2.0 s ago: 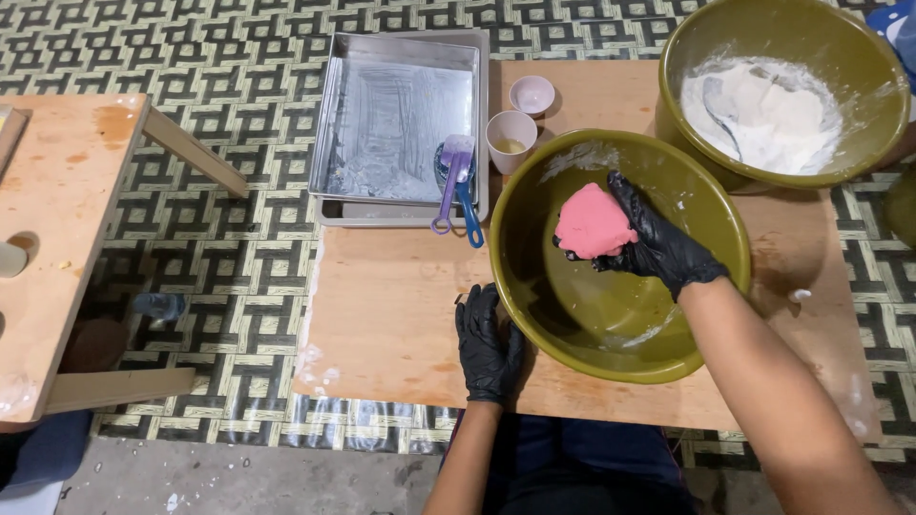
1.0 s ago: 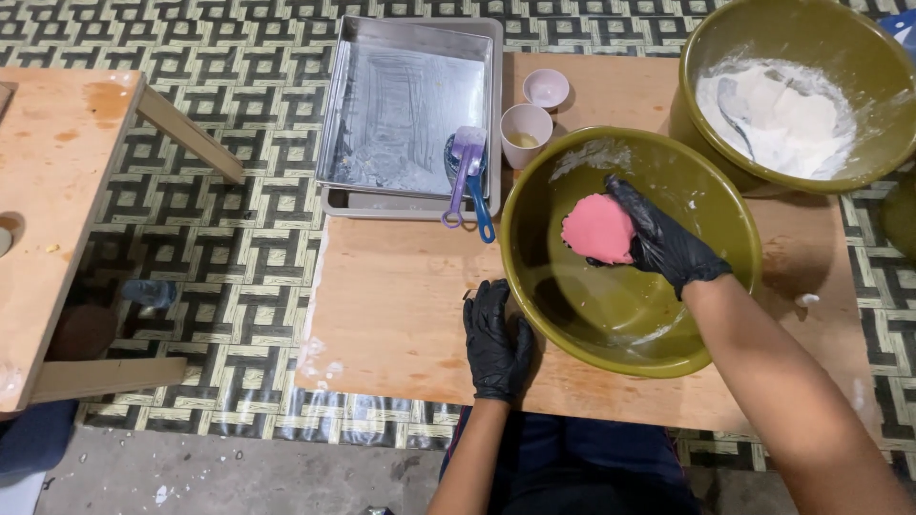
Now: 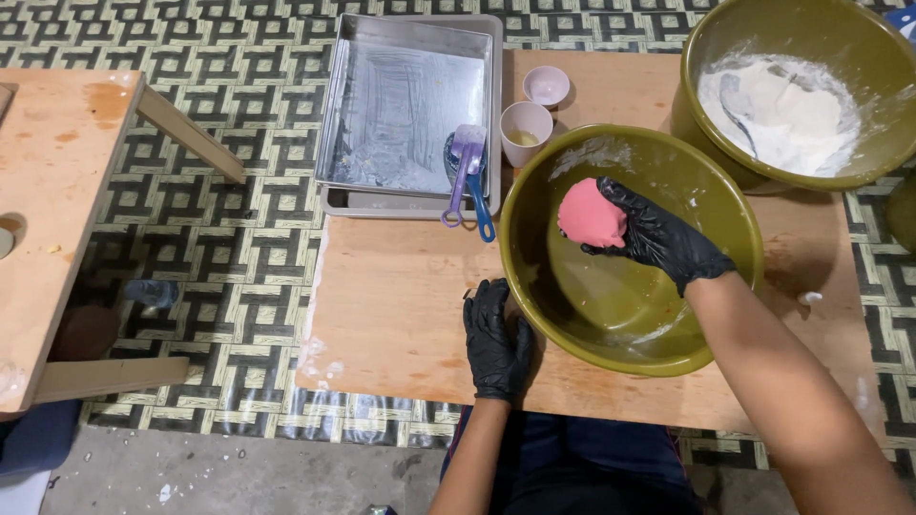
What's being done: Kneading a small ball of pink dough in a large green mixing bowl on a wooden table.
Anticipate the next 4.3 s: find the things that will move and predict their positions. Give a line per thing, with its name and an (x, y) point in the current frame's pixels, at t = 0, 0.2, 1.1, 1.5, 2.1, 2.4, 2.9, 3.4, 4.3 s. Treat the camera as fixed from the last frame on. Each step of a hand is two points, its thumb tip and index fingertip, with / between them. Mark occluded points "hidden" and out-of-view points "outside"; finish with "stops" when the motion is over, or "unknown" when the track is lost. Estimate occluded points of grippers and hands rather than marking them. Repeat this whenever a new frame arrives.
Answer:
pink dough ball: (591, 215) (602, 213) (666, 232) (661, 242) (691, 241) (680, 230) (638, 242) (658, 240) (677, 244)
right hand: (617, 174)/(585, 202) (622, 174)/(588, 198) (711, 270)/(675, 268) (692, 203)/(654, 193) (720, 228)/(649, 187) (748, 237)/(704, 196) (726, 237)/(677, 206) (692, 228)/(651, 207) (717, 237)/(674, 194)

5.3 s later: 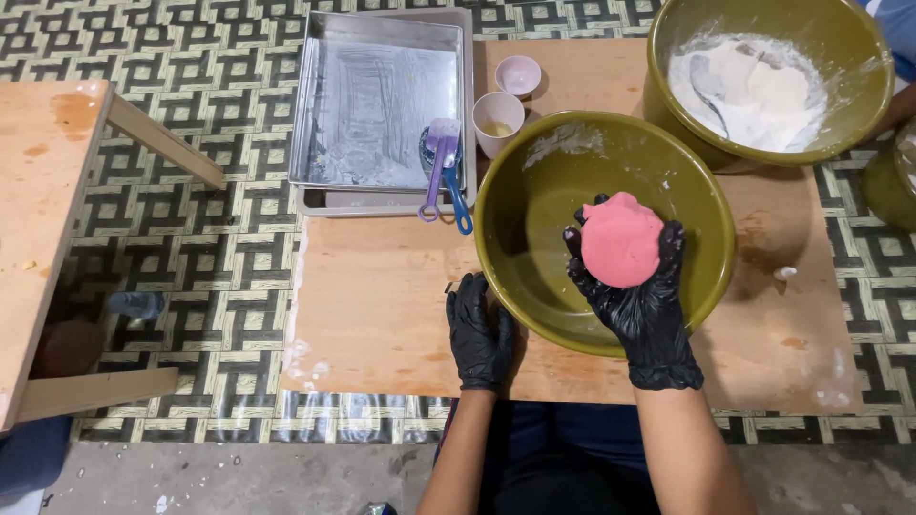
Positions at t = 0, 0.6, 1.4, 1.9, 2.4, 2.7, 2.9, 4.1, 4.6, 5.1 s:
pink dough ball: (621, 240) (618, 237) (627, 250) (619, 217) (634, 245) (619, 231) (587, 200) (544, 231) (545, 241) (539, 254)
left hand: (503, 311)/(486, 280) (503, 312)/(485, 280) (503, 313)/(485, 281) (502, 312)/(484, 279) (502, 312)/(484, 279) (502, 313)/(485, 280) (502, 311)/(486, 280) (535, 289)/(480, 257) (528, 278)/(476, 249) (527, 293)/(479, 262)
right hand: (677, 227)/(616, 206) (673, 214)/(609, 195) (678, 211)/(629, 201) (674, 204)/(642, 183) (686, 215)/(636, 203) (634, 212)/(619, 190) (590, 200)/(599, 161) (565, 252)/(546, 219) (547, 289)/(527, 257) (548, 261)/(534, 218)

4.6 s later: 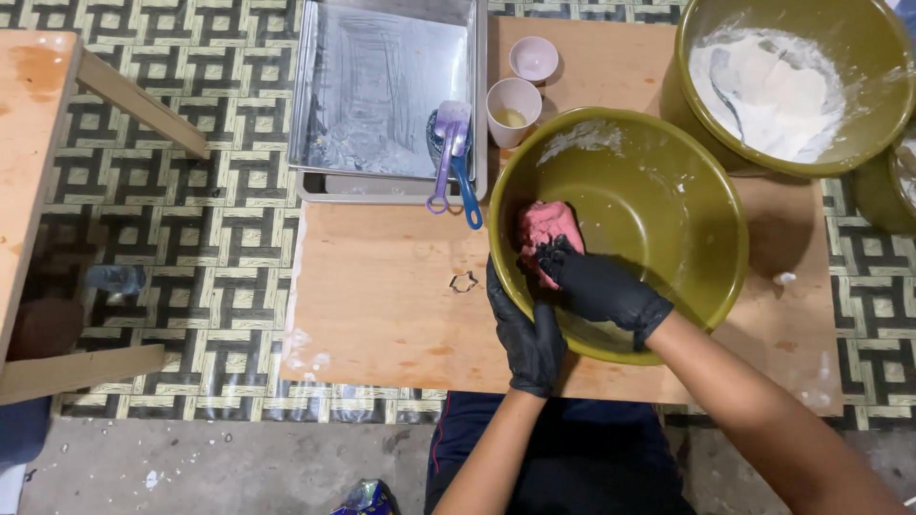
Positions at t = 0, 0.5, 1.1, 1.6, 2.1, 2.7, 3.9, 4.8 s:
pink dough ball: (551, 240) (542, 251) (545, 252) (550, 249) (543, 254) (539, 258) (538, 269) (544, 250)
left hand: (539, 285)/(485, 251) (536, 299)/(487, 264) (539, 295)/(488, 259) (542, 307)/(490, 264) (539, 301)/(486, 263) (535, 309)/(488, 266) (536, 307)/(492, 264) (538, 295)/(486, 256)
right hand: (550, 290)/(531, 255) (551, 258)/(538, 213) (606, 298)/(566, 274) (573, 300)/(555, 275) (516, 264)/(532, 204) (518, 274)/(530, 223) (544, 283)/(528, 268) (546, 281)/(521, 227)

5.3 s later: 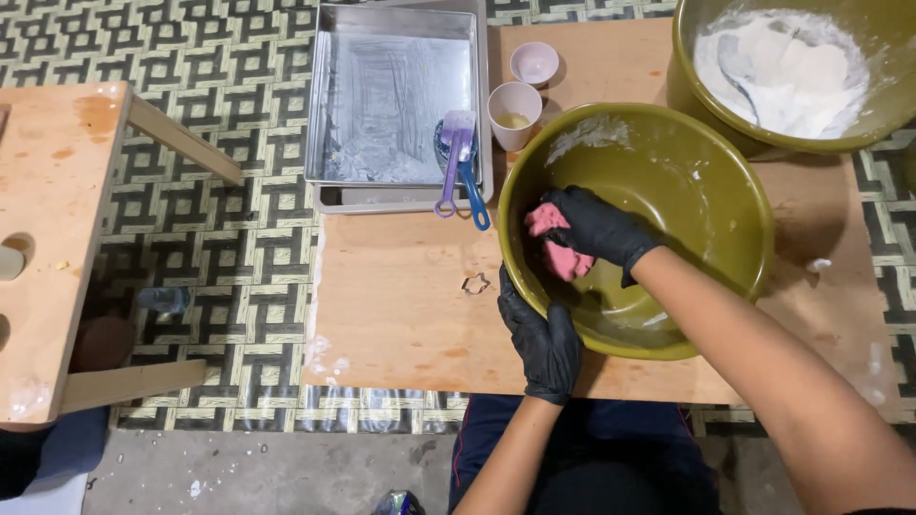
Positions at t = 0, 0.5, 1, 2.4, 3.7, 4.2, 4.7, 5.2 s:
pink dough ball: (558, 240) (556, 233) (546, 230) (545, 244) (551, 230) (536, 246) (547, 245) (536, 237)
right hand: (549, 234)/(547, 205) (560, 291)/(534, 218) (550, 265)/(535, 226) (539, 257)/(521, 222) (550, 224)/(579, 173) (534, 248)/(546, 248) (543, 272)/(523, 228) (545, 252)/(544, 227)

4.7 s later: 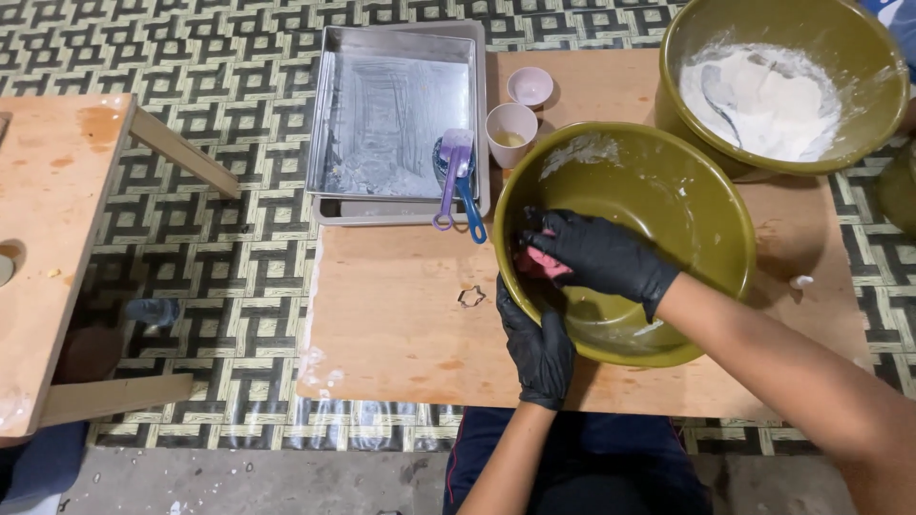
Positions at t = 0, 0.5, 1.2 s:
right hand: (540, 282)/(521, 239) (541, 264)/(541, 240) (564, 275)/(537, 245)

